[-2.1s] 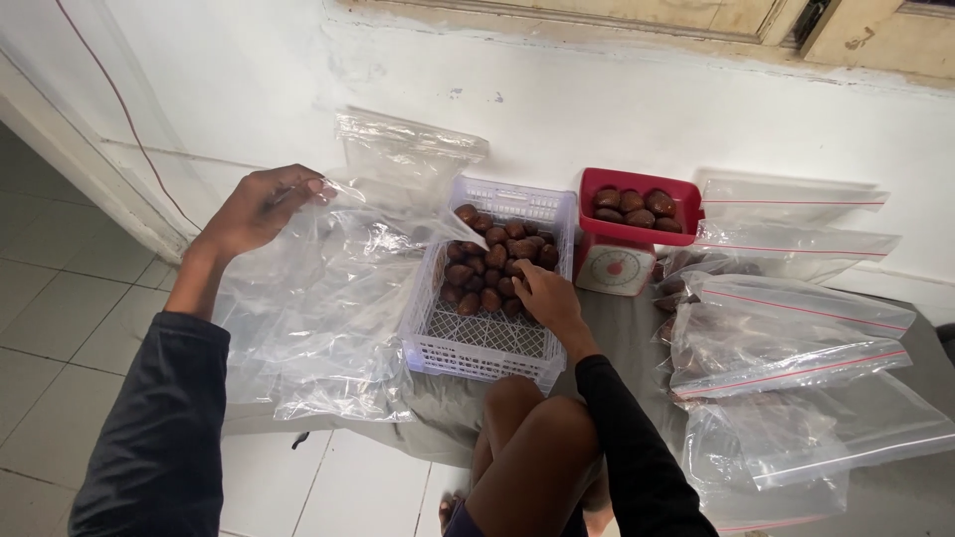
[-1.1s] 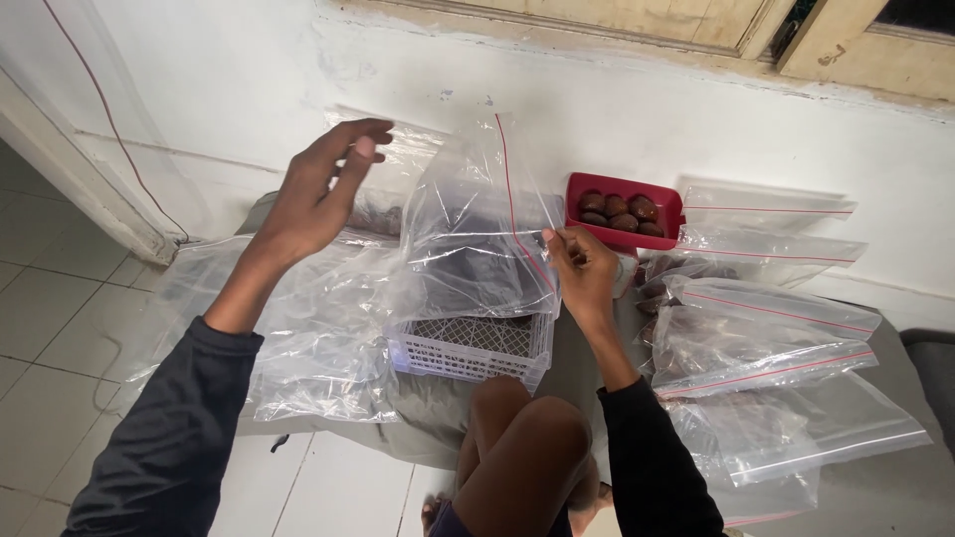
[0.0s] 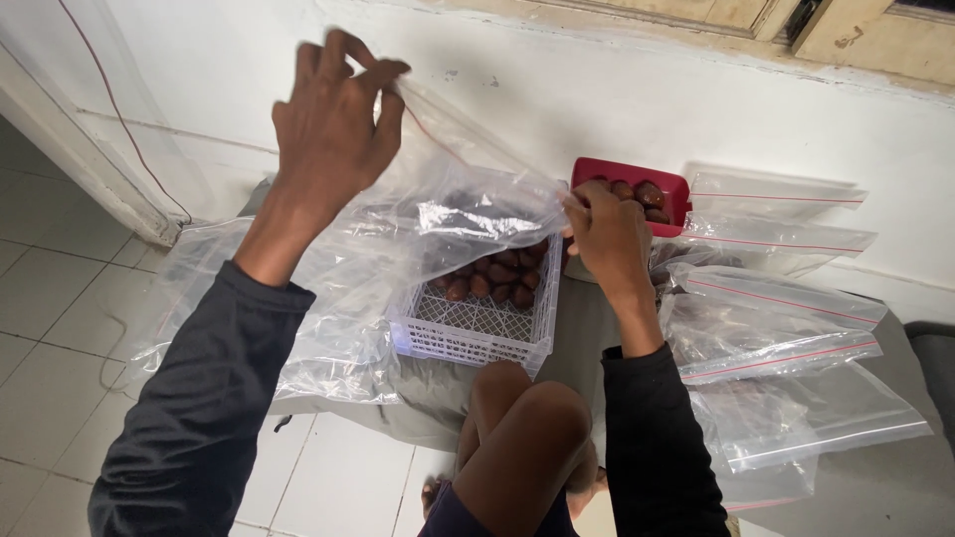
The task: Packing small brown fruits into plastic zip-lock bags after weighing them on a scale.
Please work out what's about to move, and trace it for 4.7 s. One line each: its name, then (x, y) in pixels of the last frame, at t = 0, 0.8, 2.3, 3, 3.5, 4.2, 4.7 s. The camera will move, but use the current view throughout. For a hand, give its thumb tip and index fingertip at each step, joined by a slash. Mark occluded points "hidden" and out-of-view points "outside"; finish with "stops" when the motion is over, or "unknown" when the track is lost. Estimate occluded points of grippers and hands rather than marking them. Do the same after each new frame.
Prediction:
clear zip-lock bag with red seal: (448, 194) (491, 188) (498, 220) (495, 237) (493, 251) (490, 259) (487, 275)
left hand: (390, 89)/(403, 72) (402, 250)/(401, 230) (420, 261)/(427, 259) (433, 267)/(433, 261) (429, 258)/(441, 258) (411, 258)/(419, 265) (407, 270)/(407, 278)
right hand: (560, 199)/(567, 218) (557, 267)/(574, 248) (584, 285)/(596, 266) (574, 276)/(576, 266) (561, 269)/(565, 260) (573, 286)/(563, 285) (582, 291)/(580, 298)

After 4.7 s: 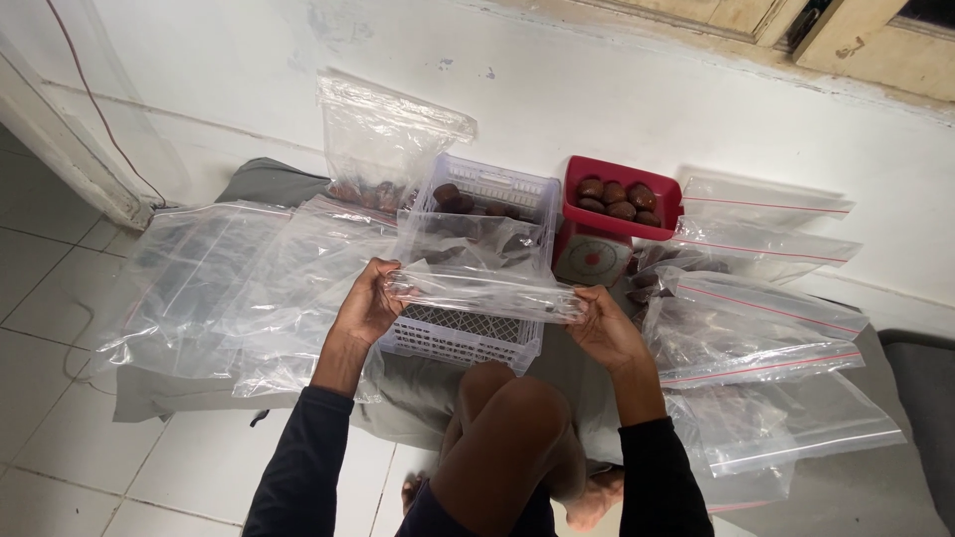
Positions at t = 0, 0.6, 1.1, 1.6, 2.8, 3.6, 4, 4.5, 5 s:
clear zip-lock bag with red seal: (480, 272) (479, 286) (476, 295) (476, 278) (486, 257) (480, 291) (477, 296) (467, 300) (469, 300)
left hand: (397, 263)/(398, 272) (407, 300)/(411, 308) (406, 323)/(418, 301) (410, 321)/(404, 273) (410, 295)/(408, 287) (394, 290)/(404, 296) (387, 303)/(390, 312) (394, 331)/(385, 345) (398, 343)/(391, 317)
right hand: (576, 291)/(574, 298) (571, 308)/(564, 307) (559, 300)/(546, 320) (558, 318)/(563, 293) (564, 299)/(566, 287) (577, 311)/(560, 306) (578, 320)/(569, 324) (548, 331)/(555, 331) (548, 337)/(543, 307)

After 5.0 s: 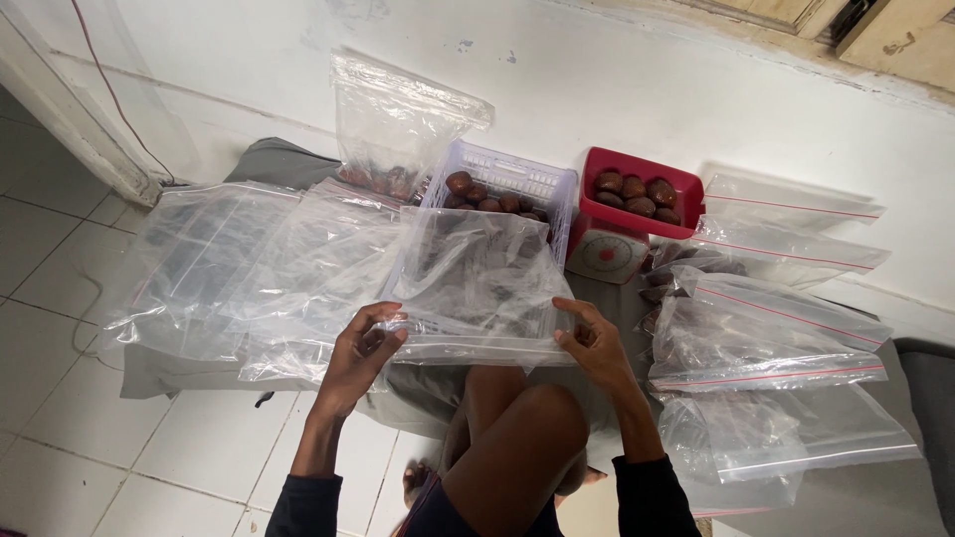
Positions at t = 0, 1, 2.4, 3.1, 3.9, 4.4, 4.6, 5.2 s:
clear zip-lock bag with red seal: (479, 292) (490, 279) (488, 273) (488, 311) (480, 319) (479, 305) (487, 281) (487, 288)
left hand: (406, 333)/(399, 307) (426, 327)/(425, 274) (415, 297)/(423, 291) (400, 296)/(407, 306) (412, 340)/(401, 354) (405, 342)/(413, 317) (412, 330)/(416, 287) (425, 331)/(417, 294)
right hand: (558, 332)/(554, 301) (567, 318)/(576, 285) (573, 303)/(572, 292) (586, 321)/(568, 318) (571, 349)/(566, 347) (569, 352)/(561, 320) (576, 341)/(579, 298) (562, 337)/(577, 286)

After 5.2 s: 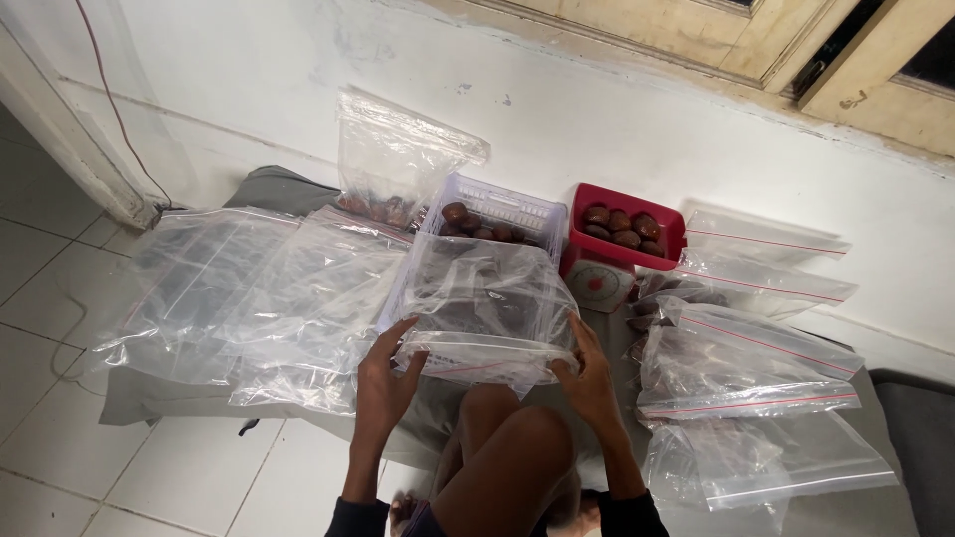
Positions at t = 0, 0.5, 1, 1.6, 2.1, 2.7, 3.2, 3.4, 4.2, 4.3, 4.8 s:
clear zip-lock bag with red seal: (483, 313) (488, 307) (489, 299) (496, 296) (488, 319) (481, 353) (479, 342) (480, 336) (479, 322) (484, 312) (501, 323)
left hand: (422, 354)/(416, 318) (411, 359)/(412, 325) (420, 347)/(412, 325) (421, 337)/(416, 317) (417, 329)/(426, 323) (394, 334)/(401, 344) (394, 341)/(397, 346) (404, 347)/(392, 375) (406, 357)/(406, 324) (413, 351)/(411, 311) (432, 357)/(425, 316)
right hand: (555, 361)/(569, 312) (576, 345)/(588, 323) (570, 338)/(580, 324) (577, 336)/(583, 318) (577, 336)/(571, 322) (572, 356)/(553, 348) (584, 358)/(575, 367) (563, 361)/(556, 395) (563, 375)/(561, 329) (570, 370)/(572, 320) (552, 376)/(579, 316)

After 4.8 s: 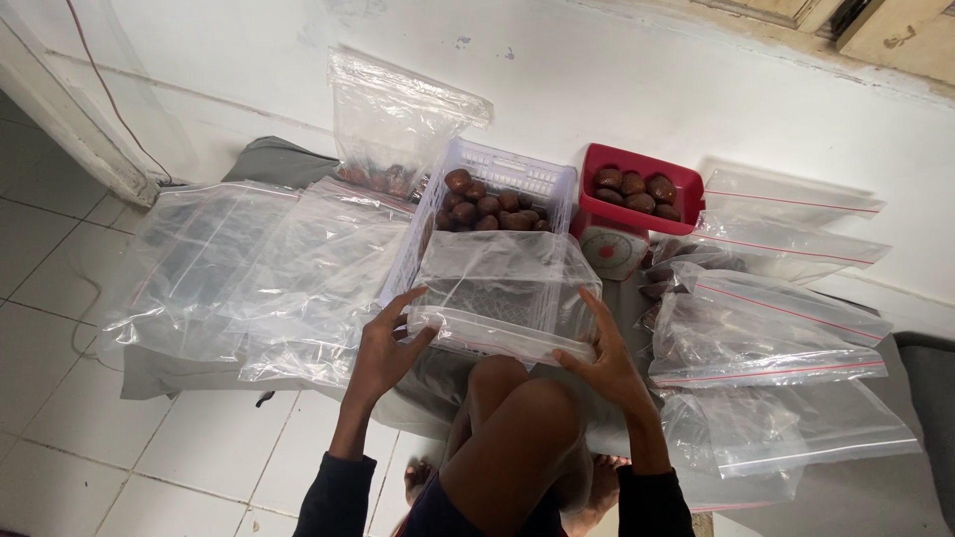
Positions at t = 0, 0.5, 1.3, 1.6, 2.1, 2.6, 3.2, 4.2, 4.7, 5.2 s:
clear zip-lock bag with red seal: (503, 295) (504, 294) (505, 285) (504, 286) (507, 282) (510, 313) (498, 313) (493, 313) (493, 295) (489, 305)
left hand: (433, 332)/(424, 290) (425, 314)/(421, 296) (434, 308)/(427, 298) (435, 306)/(424, 298) (436, 310)/(425, 297) (437, 304)/(445, 301) (414, 293)/(420, 303) (424, 312)/(421, 309) (423, 329)/(427, 297) (423, 342)/(410, 274)
right hand: (557, 349)/(586, 285) (553, 350)/(552, 306) (566, 325)/(576, 303) (578, 325)/(585, 299) (589, 325)/(592, 307) (589, 319)/(588, 303) (589, 327)/(573, 320) (572, 335)/(570, 313) (578, 338)/(568, 305) (570, 342)/(580, 288)

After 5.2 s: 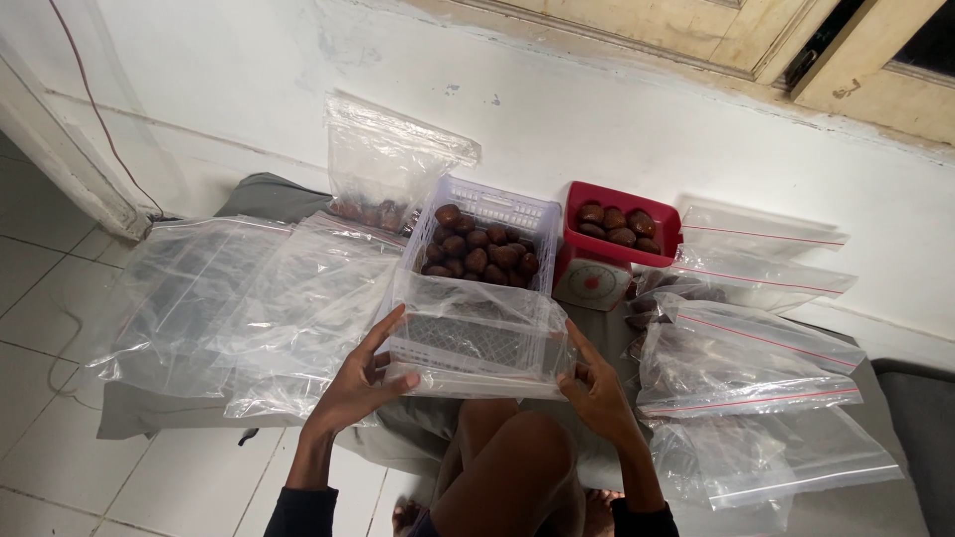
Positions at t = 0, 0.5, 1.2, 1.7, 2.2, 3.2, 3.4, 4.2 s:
clear zip-lock bag with red seal: (480, 337) (481, 336) (495, 322) (499, 322) (489, 341) (482, 361) (480, 362) (481, 353)
left hand: (415, 374)/(403, 307) (420, 367)/(418, 327) (414, 349)/(407, 324) (412, 339)/(408, 321) (415, 332)/(428, 339) (399, 333)/(404, 343) (394, 343)/(393, 350) (421, 370)/(406, 337)
right hand: (559, 373)/(568, 320) (542, 391)/(547, 333) (573, 350)/(589, 333) (575, 344)/(589, 326) (557, 345)/(554, 336) (583, 367)/(576, 374) (586, 378)/(579, 382) (561, 378)/(557, 351)

